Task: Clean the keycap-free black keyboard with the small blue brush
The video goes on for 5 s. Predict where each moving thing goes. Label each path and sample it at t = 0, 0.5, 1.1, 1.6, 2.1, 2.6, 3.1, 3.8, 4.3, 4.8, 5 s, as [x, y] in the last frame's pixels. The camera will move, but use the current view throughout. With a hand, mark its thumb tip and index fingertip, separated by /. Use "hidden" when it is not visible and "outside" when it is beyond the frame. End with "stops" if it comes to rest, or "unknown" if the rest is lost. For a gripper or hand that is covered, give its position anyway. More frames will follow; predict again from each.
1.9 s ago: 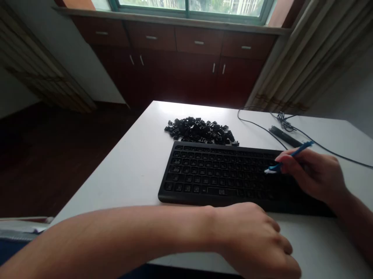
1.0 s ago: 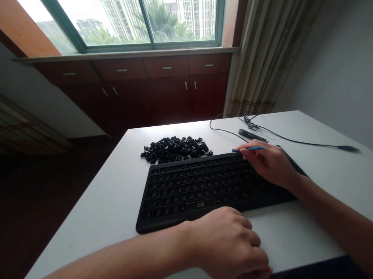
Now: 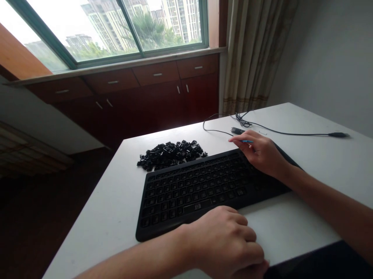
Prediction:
small blue brush: [245, 142] [242, 142] [243, 143] [244, 140] [246, 145] [245, 150] [228, 135] [228, 148] [226, 145] [233, 136] [236, 137]
right hand: [237, 145]/[231, 143] [241, 140]/[237, 144] [240, 142]/[232, 142] [237, 143]/[230, 138] [242, 147]/[240, 151] [240, 156]/[241, 161] [223, 138]/[224, 144] [221, 145]/[221, 154] [221, 146]/[221, 151] [227, 137]/[226, 141] [232, 130]/[231, 142]

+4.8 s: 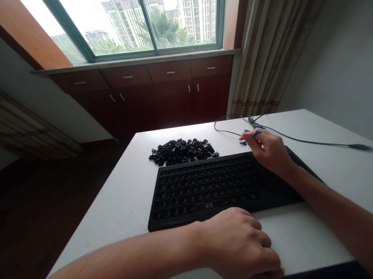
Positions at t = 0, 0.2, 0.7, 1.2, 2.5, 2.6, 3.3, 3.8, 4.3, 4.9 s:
small blue brush: [251, 137] [254, 139] [245, 134] [246, 142] [241, 153] [240, 153] [240, 151] [240, 153] [238, 152] [240, 155]
right hand: [245, 138]/[242, 141] [252, 131]/[248, 144] [246, 134]/[245, 131] [252, 129]/[241, 133] [239, 141]/[237, 137] [238, 143]/[236, 138] [241, 143]/[240, 138] [239, 145]/[238, 140] [238, 147]/[238, 140] [239, 149]/[236, 144]

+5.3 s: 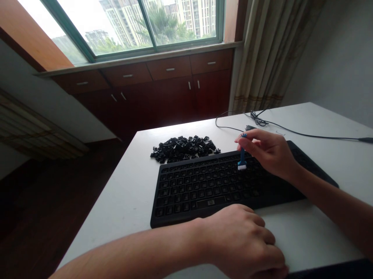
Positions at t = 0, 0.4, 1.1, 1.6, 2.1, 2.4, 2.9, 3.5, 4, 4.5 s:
small blue brush: [242, 152] [242, 155] [249, 154] [251, 159] [254, 161] [253, 164] [249, 174] [258, 167] [268, 191] [257, 178]
right hand: [240, 146]/[237, 145] [239, 149]/[236, 151] [248, 151]/[249, 151] [248, 156]/[254, 159] [249, 158]/[251, 161] [249, 161]/[248, 163] [250, 172]/[247, 175] [256, 165]/[254, 168] [258, 183]/[259, 187] [262, 169]/[253, 175]

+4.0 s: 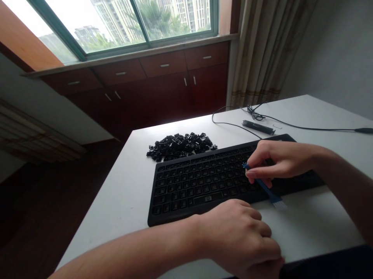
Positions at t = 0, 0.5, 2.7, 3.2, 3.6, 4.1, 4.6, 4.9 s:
small blue brush: [263, 185] [251, 173] [308, 218] [291, 181] [320, 195] [321, 203] [293, 207] [297, 206]
left hand: [284, 267]/[259, 254] [285, 272]/[260, 257] outside/[259, 265] outside/[259, 267] outside/[260, 269] [270, 247]/[248, 241] [158, 161]/[155, 167] [161, 161]/[153, 171]
right hand: [253, 178]/[255, 182] [256, 164]/[248, 171] [316, 217]/[308, 216] [319, 211]/[297, 201] [332, 209]/[315, 199] [331, 218]/[312, 202] [315, 226]/[297, 218] [315, 224]/[296, 211]

